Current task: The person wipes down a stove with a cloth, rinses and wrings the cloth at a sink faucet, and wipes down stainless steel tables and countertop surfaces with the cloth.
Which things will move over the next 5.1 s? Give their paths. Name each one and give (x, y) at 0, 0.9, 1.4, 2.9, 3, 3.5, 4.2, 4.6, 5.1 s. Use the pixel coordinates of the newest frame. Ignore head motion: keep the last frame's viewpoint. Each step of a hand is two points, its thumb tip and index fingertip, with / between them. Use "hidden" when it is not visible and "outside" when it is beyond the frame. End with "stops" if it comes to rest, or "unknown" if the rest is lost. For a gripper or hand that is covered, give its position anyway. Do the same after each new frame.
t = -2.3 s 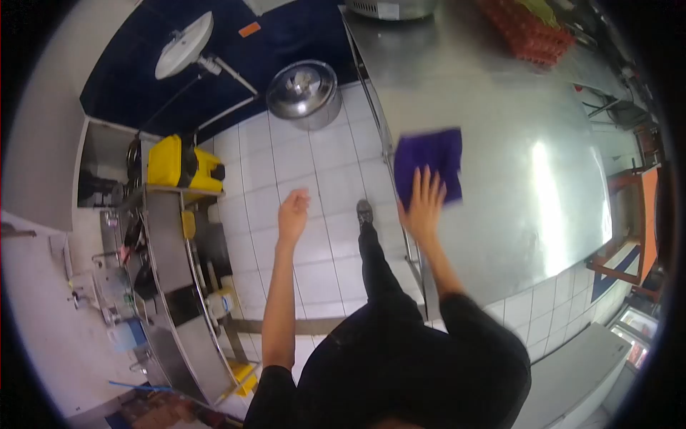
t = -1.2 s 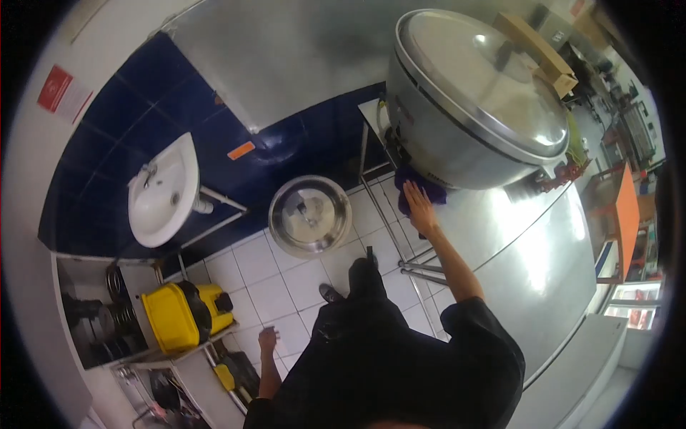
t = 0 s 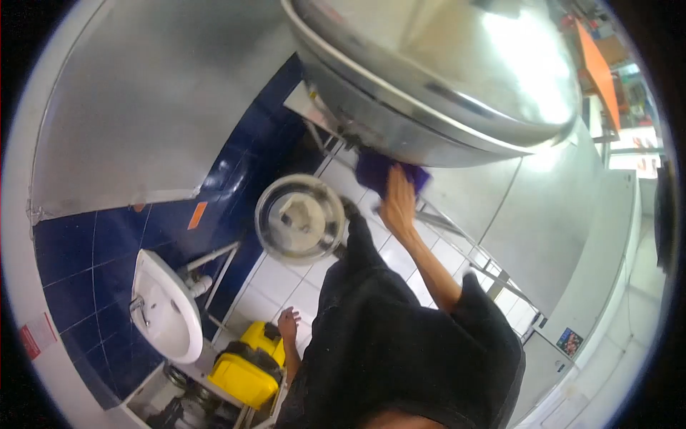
purple cloth: (391, 175) (477, 184) hidden (307, 116) (310, 115) (292, 103) (291, 105) (294, 105) (459, 200)
left hand: (287, 310)/(291, 307) (317, 298)/(319, 295) (317, 248)/(318, 251) (348, 335)/(349, 333) (346, 334)/(349, 332) (357, 334)/(359, 331) (358, 329)/(361, 327) (361, 335)/(363, 333) (331, 321)/(333, 318)
right hand: (386, 195)/(396, 169) (462, 170)/(477, 166) (441, 163)/(449, 152) (312, 123)/(321, 108) (313, 121)/(324, 104) (289, 109)/(299, 91) (291, 111)/(300, 92) (292, 107)/(299, 87) (460, 205)/(472, 186)

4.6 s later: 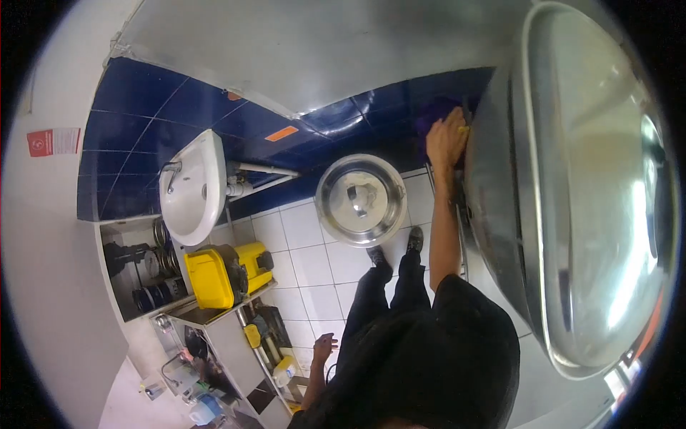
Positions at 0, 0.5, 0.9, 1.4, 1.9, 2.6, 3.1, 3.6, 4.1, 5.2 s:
purple cloth: (439, 120) (493, 312) (485, 292) (527, 323) (588, 237) (605, 236) (593, 304) (538, 298) (528, 307) (575, 130)
left hand: (329, 334)/(332, 333) (317, 304)/(321, 303) (332, 308)/(335, 306) (488, 352)/(493, 344) (596, 242)/(598, 220) (606, 246)/(606, 231) (589, 310)/(600, 301) (541, 297)/(548, 283) (518, 314)/(535, 303) (585, 131)/(576, 115)
right hand: (437, 121)/(456, 108) (489, 316)/(511, 311) (469, 288)/(486, 278) (508, 327)/(528, 317) (533, 421)/(533, 422) (512, 428)/outside (514, 427)/(510, 428) (511, 425)/(506, 425) (514, 427)/(510, 426) (509, 428)/outside

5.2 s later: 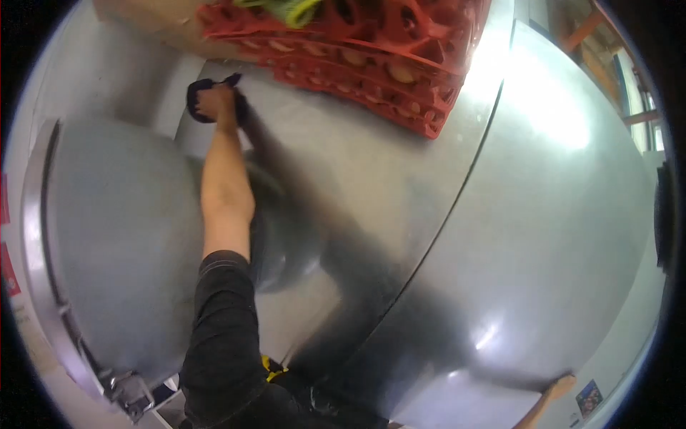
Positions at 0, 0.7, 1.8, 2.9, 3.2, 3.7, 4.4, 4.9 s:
purple cloth: (215, 100) (261, 80) (438, 205) (419, 373) (329, 399) outside (439, 414) (558, 105)
left hand: (217, 85)/(201, 94) (260, 81)/(261, 62) (447, 204)/(466, 183) (401, 386)/(423, 393) (314, 398)/(328, 406) outside (442, 416)/(464, 408) (581, 103)/(565, 73)
right hand: (569, 375)/(571, 377) (572, 370)/(572, 374) (573, 363)/(573, 367) outside (370, 425)/(368, 422) outside outside/(515, 422) (514, 427)/(509, 419)

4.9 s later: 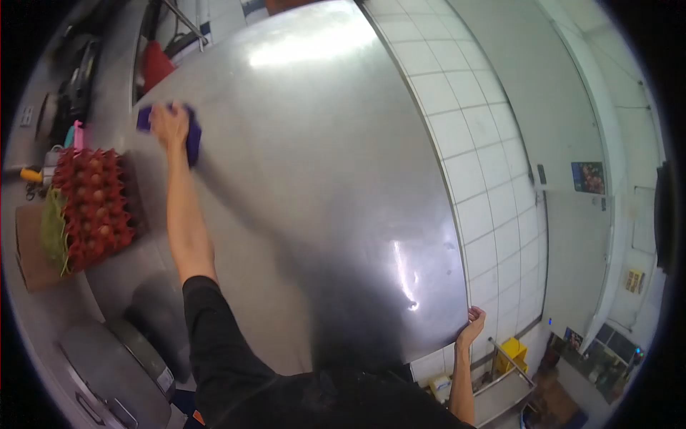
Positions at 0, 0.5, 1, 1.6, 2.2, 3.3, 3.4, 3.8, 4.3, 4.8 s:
purple cloth: (171, 127) (407, 214) (270, 371) (444, 280) (411, 189) (350, 100) (360, 189) (297, 11) (160, 73) (197, 82)
left hand: (178, 101)/(160, 102) (426, 230)/(439, 210) (271, 367)/(256, 367) (460, 281)/(444, 271) (431, 178)/(403, 169) (374, 105)/(345, 108) (370, 183)/(354, 207) outside/(291, 9) (168, 59)/(155, 73) (183, 86)/(186, 100)
right hand: (483, 312)/(473, 308) (477, 311)/(469, 311) (471, 310)/(463, 309) (538, 311)/(534, 307) (549, 195)/(541, 193) (458, 7)/(455, 16) outside outside outside outside

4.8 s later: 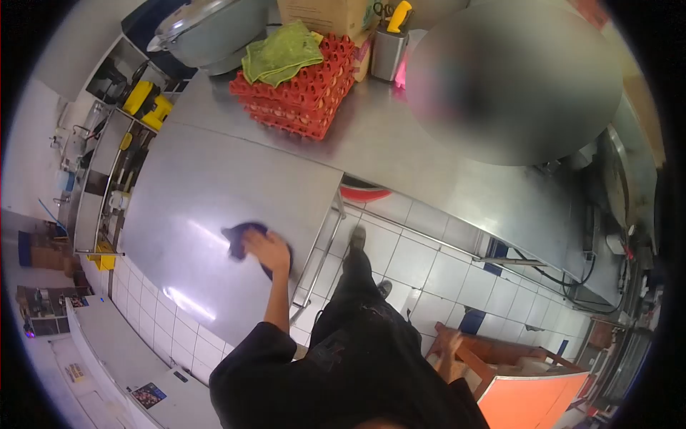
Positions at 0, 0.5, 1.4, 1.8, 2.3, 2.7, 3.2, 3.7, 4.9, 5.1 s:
purple cloth: (253, 243) (314, 150) (383, 83) (460, 162) (468, 172) (499, 195) (499, 167) (475, 175) (479, 153) (467, 162)
left hand: (267, 233)/(249, 229) (334, 156)/(320, 144) (396, 95)/(386, 85) (447, 168)/(457, 162) (468, 192)/(473, 182) (495, 173)/(493, 175) (494, 147)/(489, 147) (452, 167)/(453, 167) (414, 132)/(413, 137) (408, 132)/(409, 136)
right hand: (454, 329)/(444, 330) (451, 262)/(435, 269) (477, 268)/(464, 274) (467, 277)/(455, 280) (472, 251)/(464, 249) (515, 201)/(518, 199) (537, 175)/(538, 171) (479, 195)/(481, 194) (473, 143)/(486, 142) (463, 148)/(476, 145)

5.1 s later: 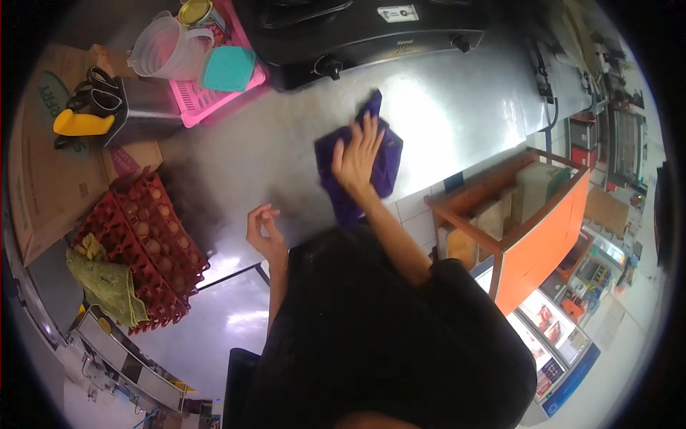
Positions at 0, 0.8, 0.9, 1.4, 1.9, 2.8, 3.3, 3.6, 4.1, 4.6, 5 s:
purple cloth: (359, 159) (248, 205) (242, 215) (361, 148) (249, 179) (454, 121) (503, 36) (522, 115) (525, 91) (473, 5) (517, 86)
left hand: (266, 211)/(269, 208) (223, 252)/(230, 234) (221, 231)/(216, 214) (394, 173)/(403, 150) (252, 148)/(227, 156) (462, 112)/(454, 95) (516, 42)/(514, 29) (525, 130)/(528, 120) (532, 103)/(530, 88) (495, 12)/(487, 0) (522, 93)/(521, 79)
right hand: (341, 137)/(355, 118) (232, 226)/(231, 208) (244, 219)/(238, 211) (451, 184)/(445, 178) (470, 170)/(461, 168) (528, 139)/(519, 136) (538, 136)/(529, 134) (521, 138)/(518, 132) (530, 134)/(519, 132) (532, 136)/(523, 138) (527, 139)/(521, 139)

